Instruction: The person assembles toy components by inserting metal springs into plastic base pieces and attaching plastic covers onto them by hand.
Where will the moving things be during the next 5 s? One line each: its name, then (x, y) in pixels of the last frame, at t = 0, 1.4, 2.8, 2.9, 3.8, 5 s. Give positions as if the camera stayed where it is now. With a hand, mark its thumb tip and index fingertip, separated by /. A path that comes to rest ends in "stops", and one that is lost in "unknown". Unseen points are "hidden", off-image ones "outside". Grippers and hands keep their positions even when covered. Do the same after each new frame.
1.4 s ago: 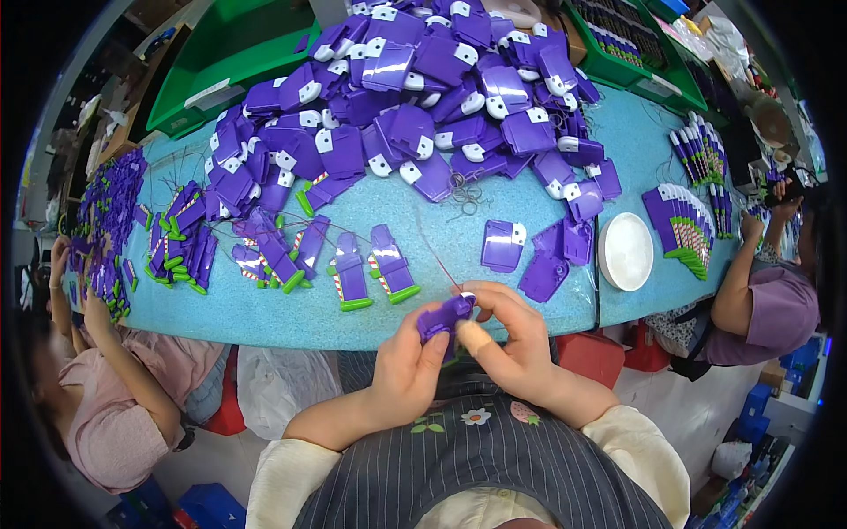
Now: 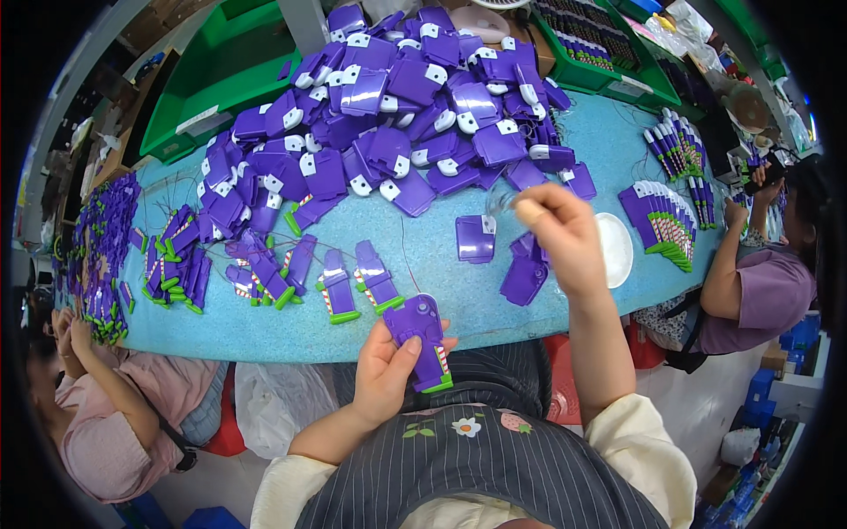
purple base with green-tipped striped wing: (420, 341) (466, 347) (440, 378) (440, 377) (457, 388) (452, 340)
purple cover with white corner: (475, 238) (475, 238) (475, 236) (475, 236) (462, 355) (444, 327)
small metal spring: (500, 201) (619, 283) (450, 347) (449, 342) hidden hidden
left hand: (416, 338)/(421, 310) (463, 353)/(474, 320) (437, 383)/(451, 349) (440, 382)/(449, 347) (464, 379)/(471, 356) (443, 337)/(448, 322)
right hand: (512, 215)/(512, 214) (621, 292)/(625, 291) (482, 253)/(488, 212) (483, 248)/(492, 215) (474, 364)/(475, 334) (471, 367)/(477, 357)

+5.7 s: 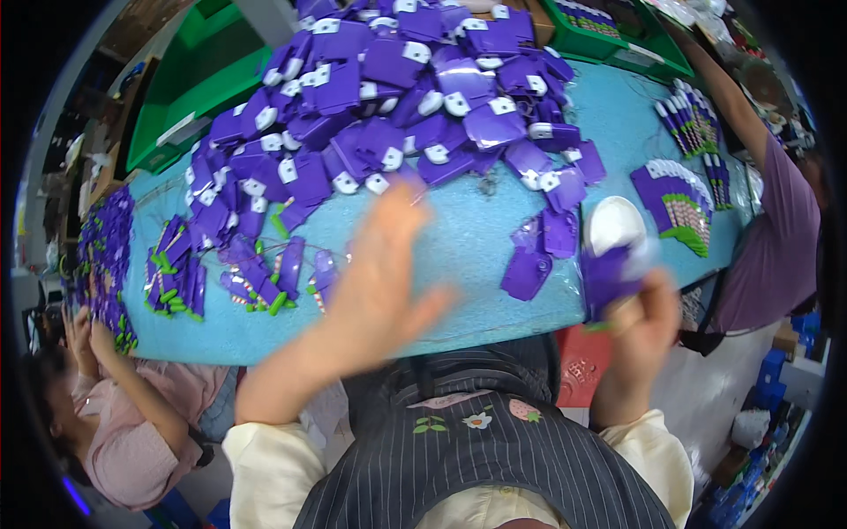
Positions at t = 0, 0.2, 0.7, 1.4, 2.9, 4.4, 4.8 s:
purple base with green-tipped striped wing: (609, 284) (671, 193) (643, 197) stops
purple cover with white corner: (613, 271) (672, 169) (636, 180) stops
purple plastic base shell: hidden hidden (440, 364) (324, 309) (420, 328) (410, 323) (417, 323)
purple wing with green tip and wire: (365, 277) (365, 277) (365, 277) (365, 277) (429, 369) (426, 358) (430, 355)
left hand: (436, 278)/(426, 216) (373, 169)/(389, 129) (450, 343)/(443, 273) (318, 308)/(327, 288) (418, 342)/(430, 315) (415, 343)/(414, 315) (423, 340)/(414, 315)
right hand: (609, 294)/(625, 262) (681, 189)/(683, 176) (468, 390)/(432, 320) (410, 324)/(389, 264) (464, 308)/(457, 286) (439, 334)/(432, 299) (445, 323)/(432, 301)

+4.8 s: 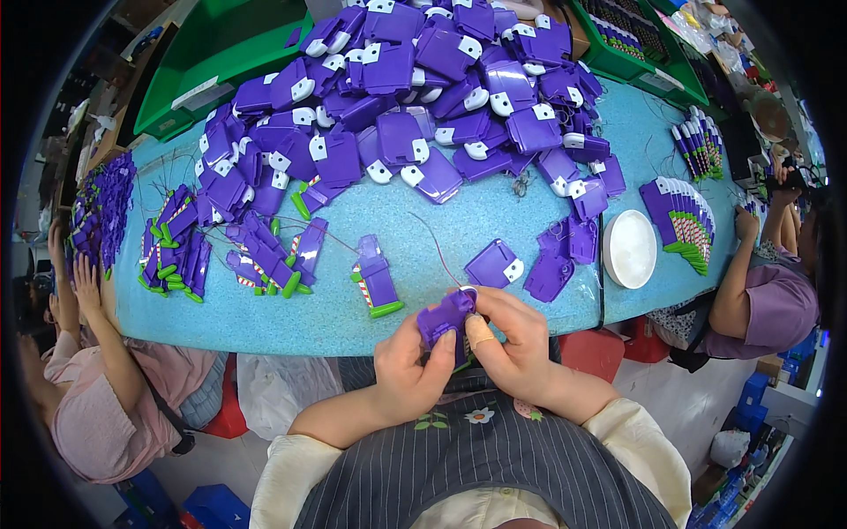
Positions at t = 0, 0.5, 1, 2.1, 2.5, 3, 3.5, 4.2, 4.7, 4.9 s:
purple plastic base shell: (446, 317) (467, 331) (434, 319) (496, 329) (490, 332) (495, 394) (451, 357) (474, 363) (476, 366) (452, 332)
purple cover with white corner: (494, 266) (494, 266) (494, 266) (494, 266) (494, 266) (494, 266) (503, 354) (488, 357) (481, 360) (456, 323)
purple wing with green tip and wire: (457, 350) (465, 365) (440, 358) (495, 372) (485, 371) (486, 418) (457, 405) (475, 403) (483, 363) (486, 345)
small metal spring: hidden hidden hidden (576, 314) (515, 325) (517, 393) (465, 337) hidden hidden hidden
left hand: (449, 335)/(442, 309) (465, 352)/(470, 328) (435, 335)/(445, 308) (491, 354)/(507, 319) (482, 355)/(497, 323) (479, 405)/(500, 379) (451, 389)/(462, 342) (477, 374)/(486, 350) (477, 373)/(486, 352) (455, 346)/(461, 319)
right hand: (475, 319)/(465, 296) (497, 338)/(502, 344) (568, 254)/(571, 239) (590, 315)/(593, 306) (527, 338)/(527, 325) (532, 367)/(528, 352) (506, 348)/(508, 326) (499, 355)/(502, 327) (495, 370)/(507, 354) (499, 367)/(503, 337)

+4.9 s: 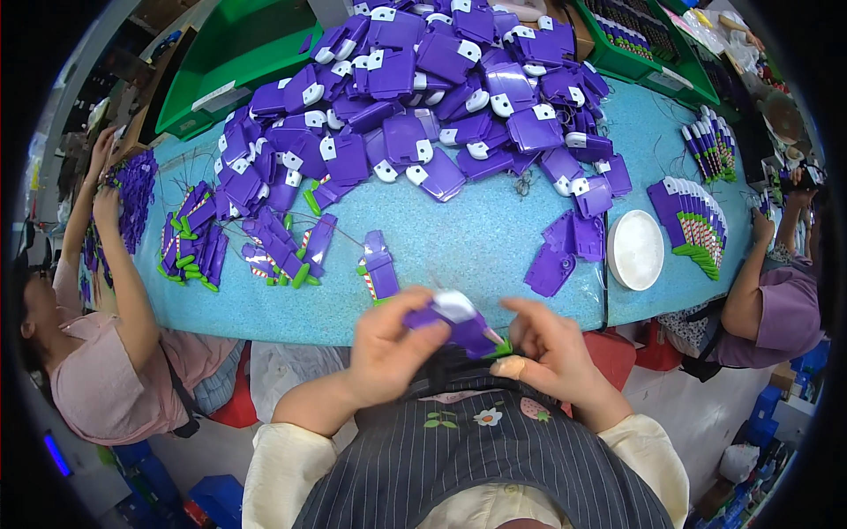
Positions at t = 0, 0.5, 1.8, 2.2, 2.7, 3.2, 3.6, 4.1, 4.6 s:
purple cover with white corner: (447, 315) (452, 317) (655, 194) stops
purple plastic base shell: hidden hidden (411, 294) (326, 255) (418, 263) (487, 346) (432, 318) (456, 343) (448, 325)
purple cover with white corner: hidden hidden (456, 307) (474, 247) stops
purple wing with green tip and wire: (380, 267) (380, 267) (380, 267) (377, 253) (458, 305) (455, 390) (442, 360) hidden hidden
purple wing with green tip and wire: (318, 246) (318, 246) (318, 246) (307, 224) (323, 254) stops
overlapping purple wings with green tips: (279, 247) (279, 247) (279, 247) (317, 248) (373, 250) (379, 261) stops
left hand: (450, 339)/(457, 312) (451, 329)/(453, 314) (392, 317)/(391, 282) (315, 250)/(322, 251) (405, 279)/(429, 258) (484, 349)/(499, 343) (433, 337)/(440, 299) (457, 356)/(463, 328) (448, 335)/(443, 306)
right hand: (495, 362)/(501, 333) (477, 344)/(476, 331) (459, 330)/(470, 266) (392, 321)/(382, 269) (502, 310)/(489, 297) (473, 258)/(454, 249) (474, 319)/(478, 302) (475, 307)/(478, 295) (465, 331)/(458, 300)

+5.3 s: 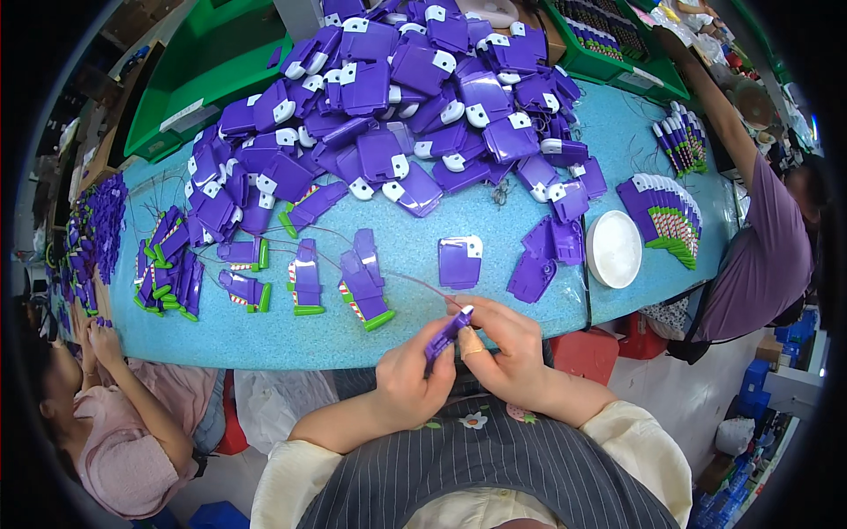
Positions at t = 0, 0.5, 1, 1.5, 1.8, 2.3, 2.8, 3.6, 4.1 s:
purple plastic base shell: (447, 333) (463, 352) (413, 296) (455, 252) (464, 251) (469, 250) (478, 245) (463, 230) (466, 216)
purple wing with green tip and wire: hidden (454, 387) (435, 346) (472, 316) (471, 310) (478, 316) (488, 315) (488, 293) (486, 289)
small metal spring: hidden hidden (513, 219) (543, 255) (543, 263) (541, 262) (539, 290) (525, 273) (582, 237)
tangled metal springs: (500, 193) (500, 193) (491, 223) (527, 259) (509, 267) (523, 268) (516, 267) (499, 235) (553, 241)
left hand: (449, 347)/(442, 318) (455, 371)/(465, 347) (419, 310)/(431, 279) (456, 266)/(473, 257) (459, 260)/(482, 258) (466, 258)/(486, 259) (479, 256)/(495, 255) (459, 238)/(483, 234) (461, 229)/(481, 214)
right hand: (463, 333)/(460, 311) (519, 237)/(517, 254) (531, 229)/(529, 226) (552, 266)/(550, 260) (541, 276)/(551, 270) (554, 270)/(558, 262) (548, 319)/(548, 315) (542, 282)/(538, 291) (588, 256)/(592, 251)

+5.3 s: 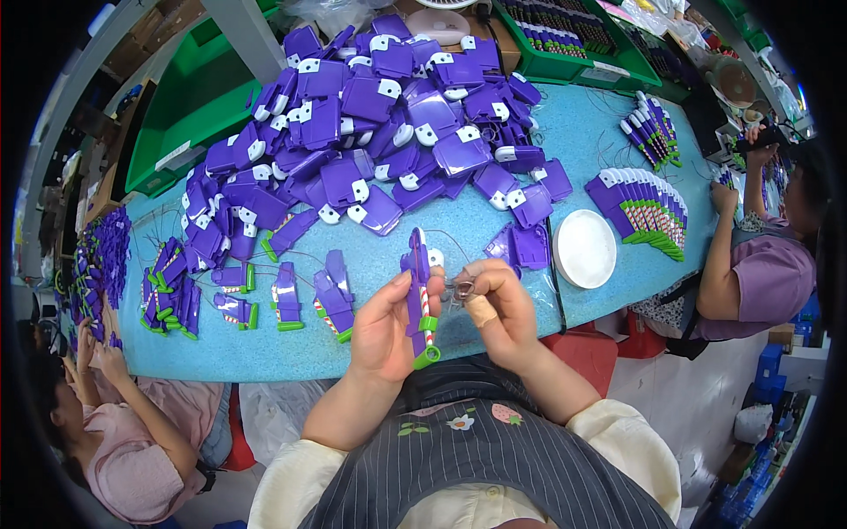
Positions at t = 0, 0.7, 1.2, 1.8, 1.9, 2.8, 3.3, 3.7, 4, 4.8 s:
purple plastic base shell: (418, 262) (398, 245) (447, 334) (451, 365) (451, 368) (405, 343) (401, 364) (426, 377) (429, 383) (438, 382)
purple cover with white corner: hidden hidden (424, 274) (424, 274) (424, 274) (424, 274) (422, 275) (446, 371) stops
purple wing with green tip and wire: (422, 331) (432, 297) (448, 379) (443, 402) (443, 401) (428, 383) (418, 409) (437, 424) (436, 422) (447, 404)
small metal spring: (464, 287) (608, 247) (554, 315) (469, 357) (469, 359) (415, 328) (410, 349) hidden hidden hidden
tangled metal springs: (451, 294) (454, 209) stops
left hand: (395, 276)/(425, 262) (397, 256)/(403, 226) (439, 359)/(454, 325) (440, 386)/(457, 357) (442, 387)/(459, 360) (414, 367)/(405, 330) (398, 381)/(406, 347) (439, 407)/(446, 360) (444, 402)/(448, 360) (439, 393)/(442, 372)
right hand: (474, 295)/(473, 290) (622, 258)/(625, 256) (564, 319)/(566, 307) (489, 350)/(489, 339) (493, 345)/(495, 332) (426, 346)/(422, 329) (428, 279)/(438, 249) (457, 369)/(449, 348) (446, 373)/(434, 348) (454, 378)/(467, 365)

